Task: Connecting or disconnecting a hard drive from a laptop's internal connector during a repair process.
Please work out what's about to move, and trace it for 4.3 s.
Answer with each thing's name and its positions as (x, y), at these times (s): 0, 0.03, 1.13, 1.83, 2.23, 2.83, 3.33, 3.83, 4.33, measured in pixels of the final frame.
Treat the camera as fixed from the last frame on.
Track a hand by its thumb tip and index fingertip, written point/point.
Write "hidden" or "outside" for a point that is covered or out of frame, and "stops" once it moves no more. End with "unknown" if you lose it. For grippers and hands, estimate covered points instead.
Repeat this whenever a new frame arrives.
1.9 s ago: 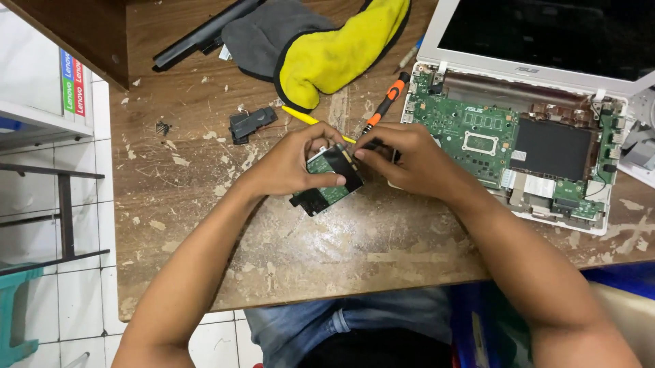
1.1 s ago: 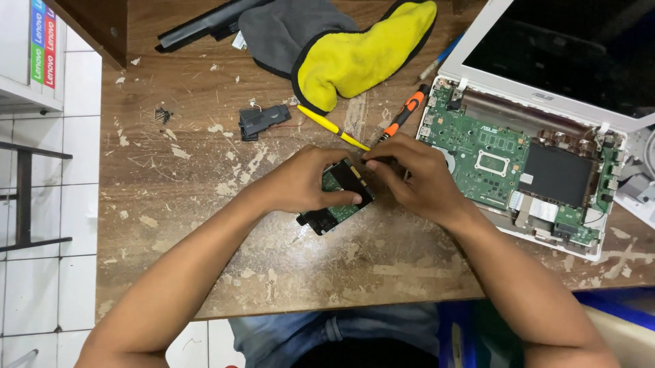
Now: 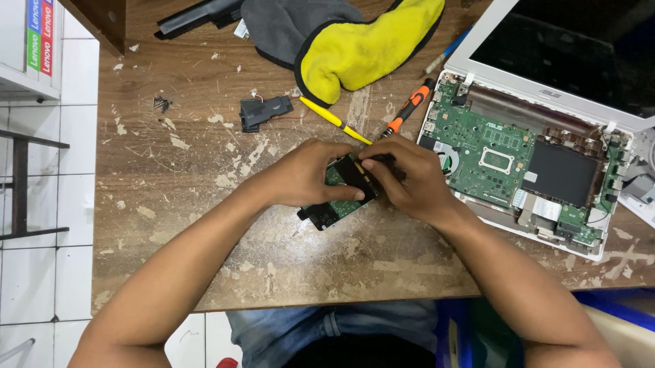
small black drive connector: (383, 160) (383, 160) (384, 163) (386, 162) (383, 163) (384, 167) (377, 176) (381, 166) (382, 161)
left hand: (366, 194)/(365, 169) (366, 195)/(365, 169) (367, 196)/(369, 171) (366, 194)/(367, 172) (363, 192)/(364, 170) (366, 193)/(366, 173) (367, 199)/(363, 176) (369, 198)/(364, 174) (363, 202)/(370, 157)
right hand: (365, 159)/(359, 156) (365, 159)/(359, 156) (364, 163)/(359, 160) (365, 162)/(360, 159) (365, 165)/(359, 162) (362, 168)/(356, 162) (354, 172)/(352, 169) (361, 158)/(359, 154) (367, 153)/(364, 147)

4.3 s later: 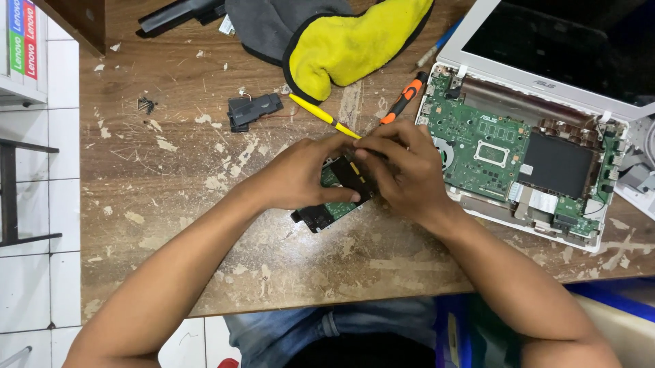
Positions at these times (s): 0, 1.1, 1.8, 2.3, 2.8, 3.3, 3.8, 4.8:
small black drive connector: (376, 156) (372, 167) (380, 181) (384, 179) (393, 161) (391, 179) (390, 172) (383, 173)
left hand: (357, 199)/(364, 153) (334, 175)/(363, 133) (334, 160)/(366, 149) (351, 173)/(368, 152) (358, 190)/(365, 156) (356, 191)/(363, 160) (357, 195)/(358, 159) (359, 196)/(359, 159)
right hand: (360, 149)/(357, 143) (347, 167)/(347, 166) (358, 188)/(354, 185) (367, 185)/(363, 183) (365, 169)/(366, 166) (366, 188)/(365, 187) (366, 181)/(362, 177) (358, 172)/(356, 169)

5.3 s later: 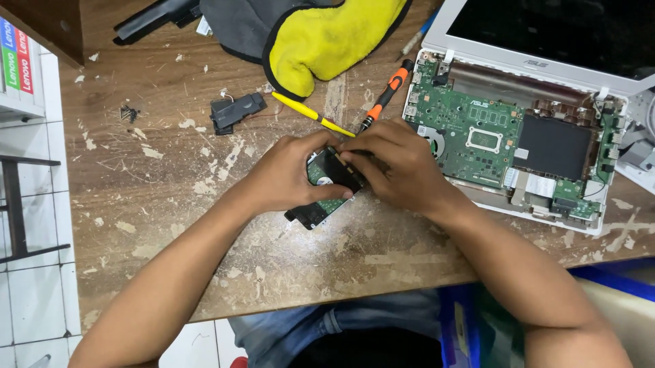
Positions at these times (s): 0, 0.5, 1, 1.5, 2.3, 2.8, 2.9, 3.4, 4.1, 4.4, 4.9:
small black drive connector: (368, 157) (367, 156) (369, 157) (375, 161) (376, 162) (376, 158) (375, 159) (374, 154) (377, 157) (381, 141) (373, 151)
left hand: (348, 191)/(345, 151) (352, 195)/(349, 136) (350, 194)/(350, 137) (349, 193)/(353, 137) (347, 198)/(354, 143) (350, 198)/(352, 145) (350, 197)/(350, 143) stops
right hand: (344, 155)/(341, 149) (343, 154)/(340, 149) (343, 157)/(342, 155) (347, 160)/(348, 157) (352, 163)/(352, 159) (348, 167)/(342, 165) (345, 169)/(339, 165) (345, 164)/(341, 161) (349, 173)/(344, 172) (356, 154)/(352, 152) (345, 164)/(340, 159)

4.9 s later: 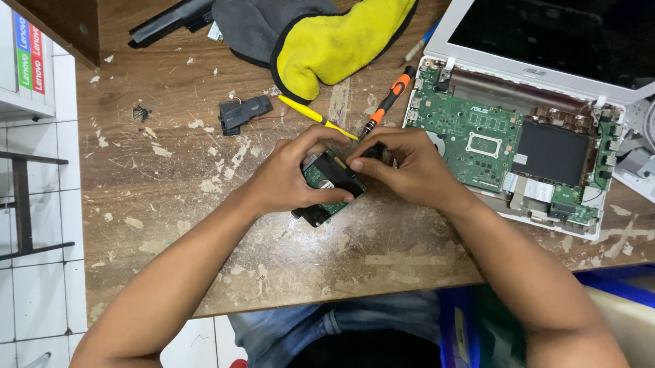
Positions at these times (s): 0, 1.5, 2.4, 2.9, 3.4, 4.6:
right hand: (349, 164)/(343, 160) (348, 158)/(346, 155) (347, 158)/(343, 154) (351, 149)/(348, 144) (347, 154)/(349, 154) (347, 163)/(348, 166)

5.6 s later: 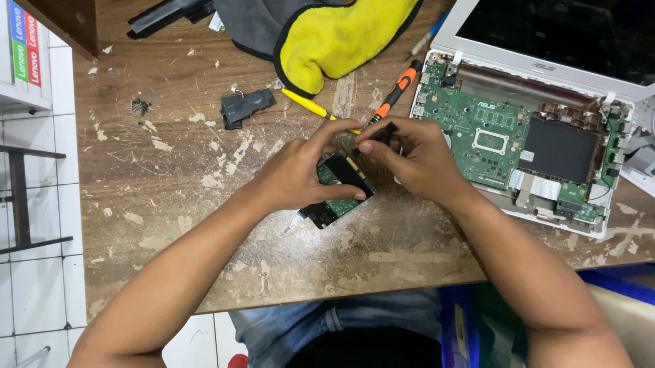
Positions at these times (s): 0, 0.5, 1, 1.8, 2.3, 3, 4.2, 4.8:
small black drive connector: (383, 134) (377, 131) (373, 138) (379, 147) (383, 153) (385, 154) (386, 144) (375, 144)
right hand: (361, 145)/(357, 140) (354, 144)/(354, 144) (351, 151)/(350, 152) (360, 163)/(361, 168) (361, 171)/(358, 172) (356, 168)/(351, 162) (361, 153)/(359, 145) (348, 149)/(350, 146)

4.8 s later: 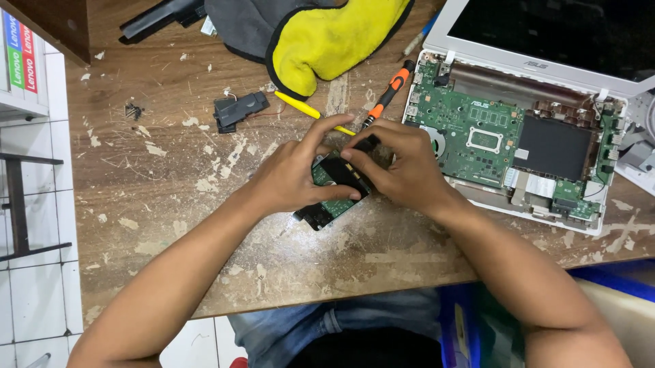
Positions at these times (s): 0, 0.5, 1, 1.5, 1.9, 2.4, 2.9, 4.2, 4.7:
hard drive with green circuit board: (331, 192) (332, 190) (331, 189) (331, 188) (330, 188) (329, 187) (331, 186) (327, 176) (327, 176)
small black drive connector: (368, 145) (370, 151) (368, 151) (373, 143) (371, 148) (374, 158) (382, 144) (378, 160) (395, 157)
left hand: (358, 199)/(352, 118) (358, 194)/(354, 118) (344, 178)/(352, 118) (339, 176)/(351, 118) (340, 174)/(354, 116) (334, 170)/(348, 120) (347, 177)/(351, 128) (353, 186)/(333, 157) (354, 187)/(331, 157)
right hand: (342, 151)/(343, 148) (349, 151)/(351, 152) (349, 153)/(351, 149) (352, 144)/(352, 143) (352, 156)/(350, 154) (353, 166)/(349, 163) (363, 150)/(362, 146) (348, 161)/(348, 162) (360, 156)/(359, 156)

